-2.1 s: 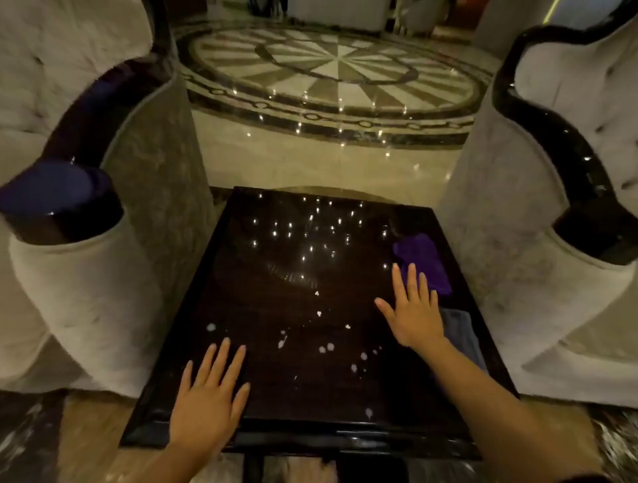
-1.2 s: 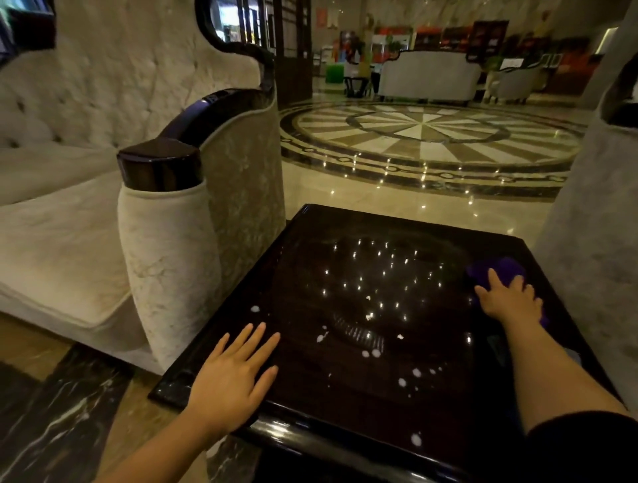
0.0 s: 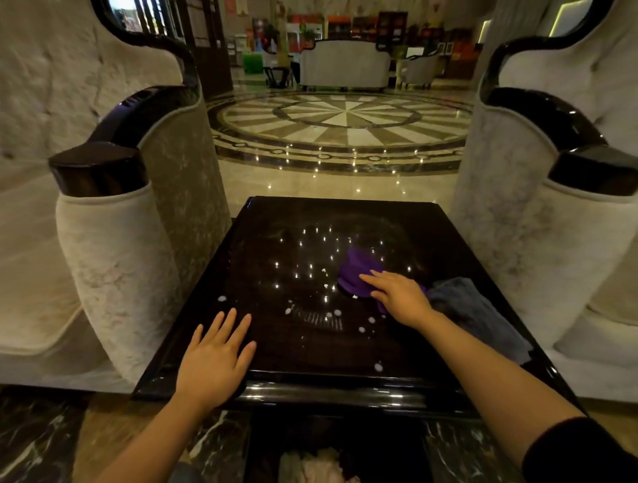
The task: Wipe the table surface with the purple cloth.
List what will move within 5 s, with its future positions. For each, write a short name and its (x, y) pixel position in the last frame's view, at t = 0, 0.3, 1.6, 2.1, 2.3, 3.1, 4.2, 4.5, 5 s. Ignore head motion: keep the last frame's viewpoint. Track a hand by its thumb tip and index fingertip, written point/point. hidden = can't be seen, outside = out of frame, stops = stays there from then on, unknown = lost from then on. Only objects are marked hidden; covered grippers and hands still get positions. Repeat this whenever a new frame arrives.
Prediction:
purple cloth: (371, 279) (361, 304) (362, 261) (357, 259) (349, 258) (307, 331) (284, 259) (275, 261) (226, 286)
left hand: (252, 339)/(244, 307) (252, 338)/(245, 307) (254, 337)/(247, 307) (255, 338)/(247, 307) (255, 338)/(247, 307) (253, 339)/(247, 310) (233, 329)/(224, 302) (251, 338)/(243, 308) (252, 339)/(245, 309)
right hand: (370, 292)/(360, 273) (366, 316)/(353, 296) (377, 265)/(365, 249) (351, 262)/(351, 240) (345, 263)/(341, 243) (313, 340)/(283, 326) (290, 259)/(278, 241) (272, 264)/(260, 249) (234, 288)/(207, 284)

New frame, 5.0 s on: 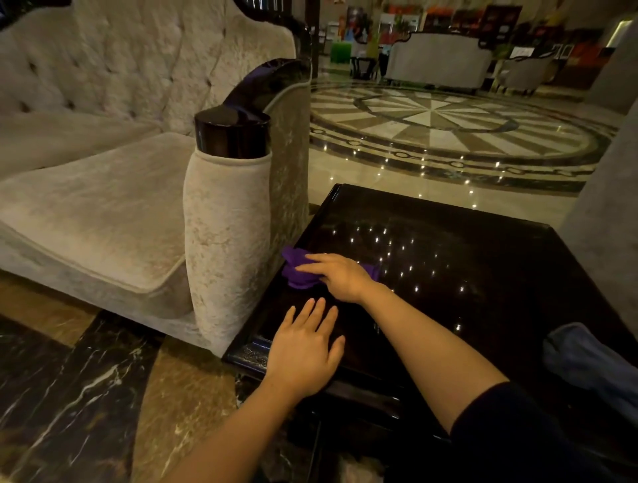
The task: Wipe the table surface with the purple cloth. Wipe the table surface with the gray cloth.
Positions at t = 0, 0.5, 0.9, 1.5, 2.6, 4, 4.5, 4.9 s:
purple cloth: (317, 270) (397, 304) (426, 369) (474, 403) (565, 274) (579, 285) stops
gray cloth: (595, 370) (595, 370) (595, 370) (595, 370) (595, 370) outside (531, 373) (459, 469)
left hand: (342, 332)/(335, 299) (377, 350)/(370, 314) (367, 352)/(359, 316) (339, 328)/(333, 302) (345, 297)/(338, 263) (343, 303)/(339, 277) stops
right hand: (323, 274)/(297, 264) (404, 313)/(371, 300) (433, 372)/(390, 353) (481, 384)/(443, 357) (535, 269)/(554, 258) (574, 336)/(585, 313) (449, 352)/(438, 317) (419, 446)/(383, 417)

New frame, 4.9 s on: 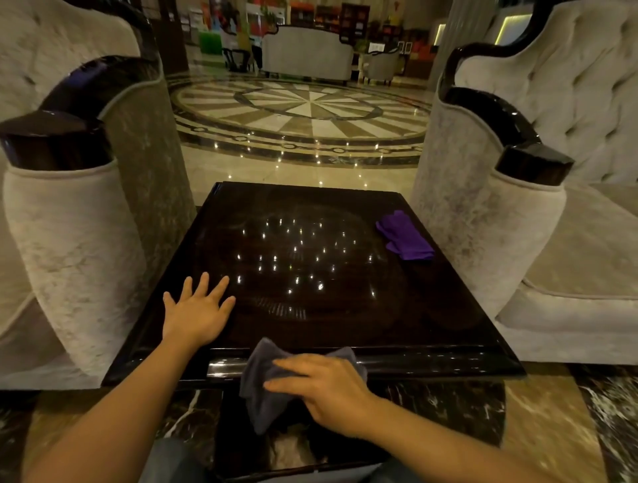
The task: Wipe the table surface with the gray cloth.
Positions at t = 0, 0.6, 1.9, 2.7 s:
gray cloth: (291, 380) (335, 238) (262, 317) (410, 243)
right hand: (303, 389)/(271, 377) (354, 245)/(358, 231) (266, 336)/(242, 320) (408, 271)/(403, 245)

